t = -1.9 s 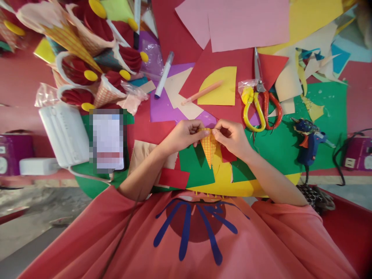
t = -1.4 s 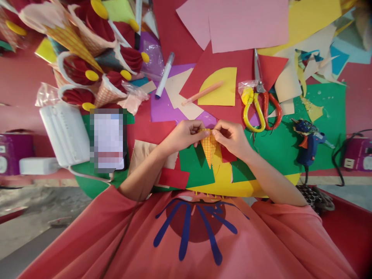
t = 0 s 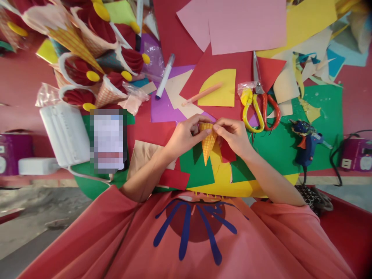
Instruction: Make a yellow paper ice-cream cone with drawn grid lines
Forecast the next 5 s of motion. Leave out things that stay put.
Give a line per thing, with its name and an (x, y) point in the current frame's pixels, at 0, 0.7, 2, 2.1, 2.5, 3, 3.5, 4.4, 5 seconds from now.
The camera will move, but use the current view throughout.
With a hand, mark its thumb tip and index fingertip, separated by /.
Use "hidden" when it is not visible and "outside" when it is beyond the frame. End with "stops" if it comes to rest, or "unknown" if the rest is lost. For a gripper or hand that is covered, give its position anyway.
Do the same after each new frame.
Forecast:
yellow paper cone with grid lines: (208, 139) (211, 119) (219, 119) (219, 121) (222, 120) (219, 126) (215, 121) (215, 127) (216, 128)
left hand: (210, 130)/(210, 124) (209, 124)/(207, 111) (208, 127)/(212, 116) (208, 129)/(212, 118) (197, 116)/(203, 114) (208, 134)/(215, 123) (204, 123)/(204, 114) (209, 131)/(211, 124) (209, 134)/(210, 123)
right hand: (211, 126)/(214, 133) (210, 127)/(211, 128) (218, 120)/(218, 123) (219, 120)/(220, 124) (222, 118)/(224, 124) (219, 122)/(218, 128) (218, 129)/(214, 120) (216, 131)/(210, 127) (217, 131)/(210, 124)

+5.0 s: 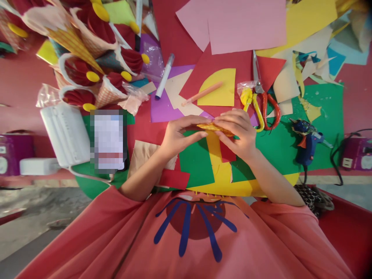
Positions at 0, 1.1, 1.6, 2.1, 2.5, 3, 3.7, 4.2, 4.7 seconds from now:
yellow paper cone with grid lines: (216, 128) (219, 122) (219, 118) (225, 122) (227, 122) (227, 122) (227, 121) (225, 116) (207, 140)
left hand: (209, 134)/(209, 123) (205, 122)/(207, 117) (201, 124)/(205, 115) (208, 131)/(215, 121) (209, 133)/(213, 125) (207, 135)/(208, 131) (207, 137)/(218, 130) (206, 135)/(208, 128) (196, 129)/(220, 122)
right hand: (216, 131)/(209, 123) (214, 132)/(220, 113) (223, 120)/(219, 108) (210, 129)/(215, 101) (213, 126)/(217, 100) (220, 121)/(214, 105) (218, 122)/(213, 108) (230, 112)/(226, 113) (213, 138)/(215, 141)

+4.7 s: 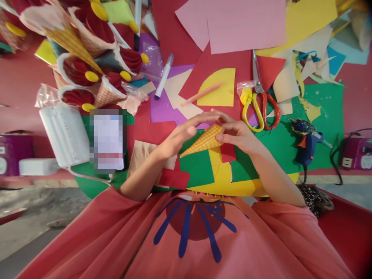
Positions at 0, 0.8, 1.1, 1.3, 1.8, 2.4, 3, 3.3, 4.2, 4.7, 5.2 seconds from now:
yellow paper cone with grid lines: (206, 140) (214, 147) (213, 146) (209, 145) (206, 147) (207, 117) (202, 118) (202, 119) (197, 116) stops
left hand: (196, 129)/(220, 122) (209, 133)/(204, 136) (208, 132)/(203, 136) (206, 132)/(202, 135) (208, 134)/(203, 137) (197, 112)/(192, 119) (209, 125)/(200, 134) (211, 126)/(203, 132) (202, 125)/(199, 129) (202, 125)/(200, 127) (203, 127)/(202, 125)
right hand: (213, 138)/(215, 141) (213, 130)/(213, 136) (212, 131)/(211, 136) (210, 132)/(210, 137) (205, 143)/(209, 144) (211, 130)/(213, 112) (215, 127)/(218, 113) (217, 126)/(217, 123) (226, 123)/(227, 121) (228, 123)/(226, 121) (226, 125)/(227, 117)

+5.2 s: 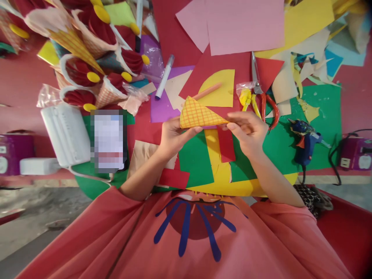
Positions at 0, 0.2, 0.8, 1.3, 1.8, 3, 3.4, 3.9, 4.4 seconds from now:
left hand: (203, 127)/(202, 125) (205, 131)/(202, 130) (204, 127)/(203, 125) (204, 125)/(202, 121) (201, 119)/(198, 122) (204, 119)/(202, 123) (203, 118)/(200, 122) (208, 125)/(207, 125) (205, 122)/(202, 125)
right hand: (226, 125)/(226, 117) (223, 121)/(222, 116) (230, 116)/(222, 113) (225, 115)/(226, 121) (226, 121)/(222, 120) (223, 124)/(220, 120) (222, 126)/(218, 124) (217, 128)/(214, 118) (220, 124)/(218, 121)

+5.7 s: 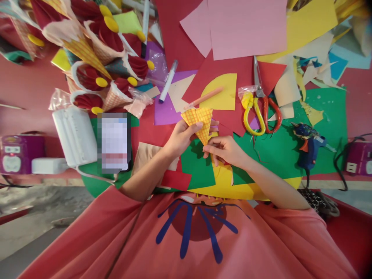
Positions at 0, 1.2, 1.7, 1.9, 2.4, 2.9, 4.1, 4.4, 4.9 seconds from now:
scissors with yellow and red handles: (260, 96) (260, 96) (260, 96) (261, 96) (298, 90) (245, 151) (237, 156) stops
left hand: (207, 122)/(211, 123) (212, 138)/(206, 127) (207, 132)/(204, 129) (206, 127)/(205, 131) (206, 128)/(207, 133) (207, 129)/(205, 135) (202, 125)/(199, 134) (204, 127)/(201, 135) (204, 126)/(200, 137)
right hand: (199, 148)/(206, 156) (240, 116)/(235, 126) (254, 120)/(264, 93) (252, 115)/(265, 93) (283, 122)/(280, 99) (253, 165)/(236, 153) (233, 169)/(232, 159) (231, 171)/(229, 159) (230, 167)/(227, 154)

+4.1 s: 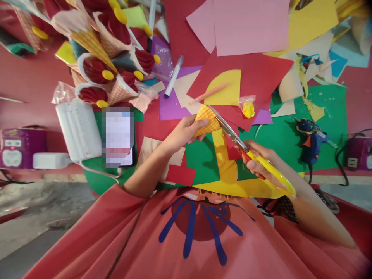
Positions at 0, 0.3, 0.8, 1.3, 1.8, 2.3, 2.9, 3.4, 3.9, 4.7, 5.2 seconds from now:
yellow paper cone with grid lines: (207, 121) (208, 122) (208, 122) (207, 122) (208, 122) (206, 117) (202, 123) (218, 115) (228, 110) (229, 108) (234, 106)
scissors with yellow and red handles: (244, 148) (244, 148) (244, 148) (243, 148) (246, 149) (266, 99) (262, 89) stops
left hand: (209, 119)/(205, 128) (211, 120)/(206, 130) (210, 120)/(206, 131) (208, 120)/(206, 128) (210, 121)/(206, 129) (213, 123)/(209, 121) (219, 135)/(206, 126) (218, 130)/(217, 116) (208, 110)/(205, 114) (204, 107)/(203, 110) (204, 118)/(206, 115)
right hand: (240, 161)/(237, 153) (239, 163)/(235, 153) (237, 159)/(232, 148) (238, 159)/(231, 148) (239, 161)/(235, 152) (259, 111)/(263, 97) (260, 101)/(252, 98) (228, 116)/(227, 124) (234, 114)/(236, 126) (230, 117)/(226, 123) (239, 112)/(234, 120)

